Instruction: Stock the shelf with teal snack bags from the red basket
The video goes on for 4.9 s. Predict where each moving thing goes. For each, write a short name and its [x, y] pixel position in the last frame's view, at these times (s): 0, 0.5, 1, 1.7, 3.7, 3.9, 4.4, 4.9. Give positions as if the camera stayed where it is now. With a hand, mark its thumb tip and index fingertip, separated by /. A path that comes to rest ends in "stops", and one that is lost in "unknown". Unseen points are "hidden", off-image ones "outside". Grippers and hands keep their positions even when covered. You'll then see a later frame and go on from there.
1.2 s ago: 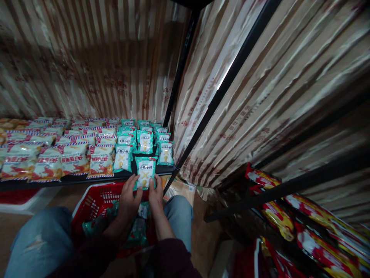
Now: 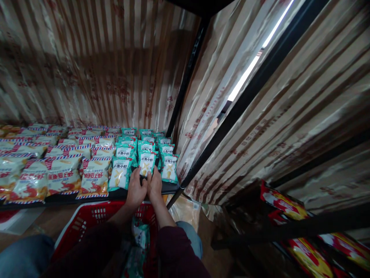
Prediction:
teal snack bag: hidden hidden hidden hidden [111, 239] [110, 240] [112, 242] [105, 251]
left hand: [144, 179]/[142, 168] [144, 172]/[143, 166] [146, 172]/[143, 164] [146, 176]/[147, 167] [116, 242]/[117, 238] [114, 259]/[113, 254] [109, 246]/[107, 243] [106, 245]/[107, 232]
right hand: [150, 173]/[153, 165] [148, 171]/[152, 161] [148, 169]/[152, 158] [147, 171]/[153, 159] [120, 251]/[118, 239] [119, 250]/[118, 234] [122, 232]/[125, 223] [120, 234]/[120, 233]

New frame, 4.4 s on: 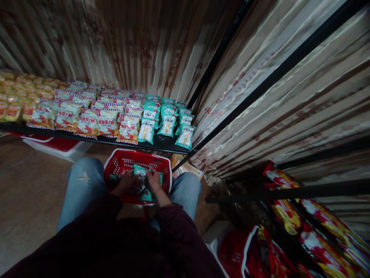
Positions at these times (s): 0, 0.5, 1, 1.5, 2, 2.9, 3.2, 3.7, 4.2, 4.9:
teal snack bag: [140, 175] [139, 175] [141, 179] [146, 177] [144, 175] [143, 170] [136, 173] [133, 178] [133, 178] [149, 172]
left hand: [139, 175]/[137, 174] [141, 170]/[139, 166] [140, 173]/[139, 174] [144, 178]/[144, 177] [142, 176]/[142, 176] [140, 177]/[138, 173] [141, 177]/[140, 174] [136, 178]/[137, 174] [135, 178]/[137, 175] [144, 181]/[145, 171]
right hand: [147, 171]/[148, 167] [149, 168]/[148, 169] [151, 169]/[150, 171] [157, 164]/[154, 167] [157, 166]/[152, 167] [144, 182]/[149, 171] [143, 183]/[143, 174] [146, 182]/[141, 178] [141, 184]/[143, 176] unknown

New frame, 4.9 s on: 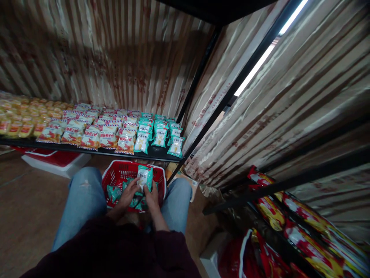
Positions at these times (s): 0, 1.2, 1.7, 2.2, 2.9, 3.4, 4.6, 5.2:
teal snack bag: [145, 178] [160, 151] [160, 144] stops
teal snack bag: [176, 147] [176, 147] [176, 147] [176, 147] [179, 147] [177, 147] [175, 140] [174, 139]
left hand: [140, 186]/[140, 178] [156, 158]/[158, 151] [158, 150]/[160, 143] [160, 150]/[160, 144] [160, 151]/[159, 143] [160, 154]/[161, 145] [164, 148]/[165, 140] [165, 148]/[165, 139]

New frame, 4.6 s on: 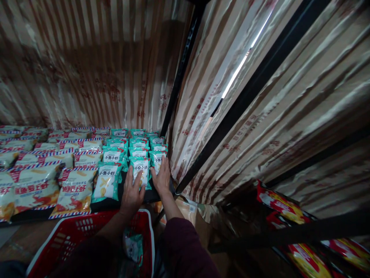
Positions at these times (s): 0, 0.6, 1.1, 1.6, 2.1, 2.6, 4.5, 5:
teal snack bag: [140, 172] [140, 171] [139, 171] [139, 172] [138, 173] [138, 173] [134, 179] [134, 179]
teal snack bag: [158, 163] [157, 162] [161, 162] [157, 164] [157, 166] [158, 166] [155, 173] [155, 173]
teal snack bag: hidden hidden hidden hidden hidden hidden outside [93, 277]
right hand: [153, 168]/[163, 157] [152, 168]/[163, 155] [155, 169]/[166, 158] [151, 171]/[164, 160] [153, 173]/[164, 162] [153, 171]/[166, 162] outside/[114, 273] unknown

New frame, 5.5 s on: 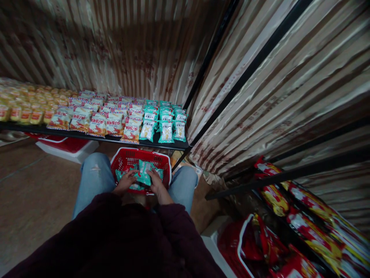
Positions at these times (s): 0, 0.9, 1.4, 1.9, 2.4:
teal snack bag: [143, 173] [140, 170] [139, 168] [147, 169] [147, 166]
left hand: [140, 176]/[140, 172] [137, 176]/[136, 169] [137, 176]/[136, 166] [140, 179]/[144, 170] [143, 180]/[141, 180]
right hand: [147, 170]/[149, 168] [144, 172]/[146, 166] [143, 169]/[144, 167] [153, 165]/[150, 168] [154, 165]/[150, 168]

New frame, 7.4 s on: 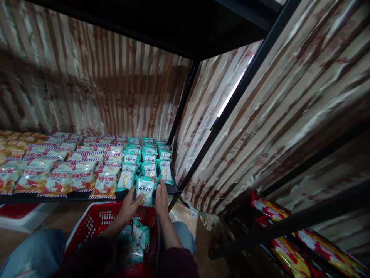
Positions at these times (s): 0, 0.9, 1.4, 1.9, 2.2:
teal snack bag: [145, 191] [150, 180] [150, 176] [149, 175] [149, 173]
left hand: [142, 193]/[140, 185] [147, 178]/[146, 171] [146, 175]/[144, 167] [145, 173]/[144, 167] [145, 172]/[144, 165]
right hand: [159, 186]/[159, 179] [160, 176]/[155, 175] [163, 166]/[156, 163] stops

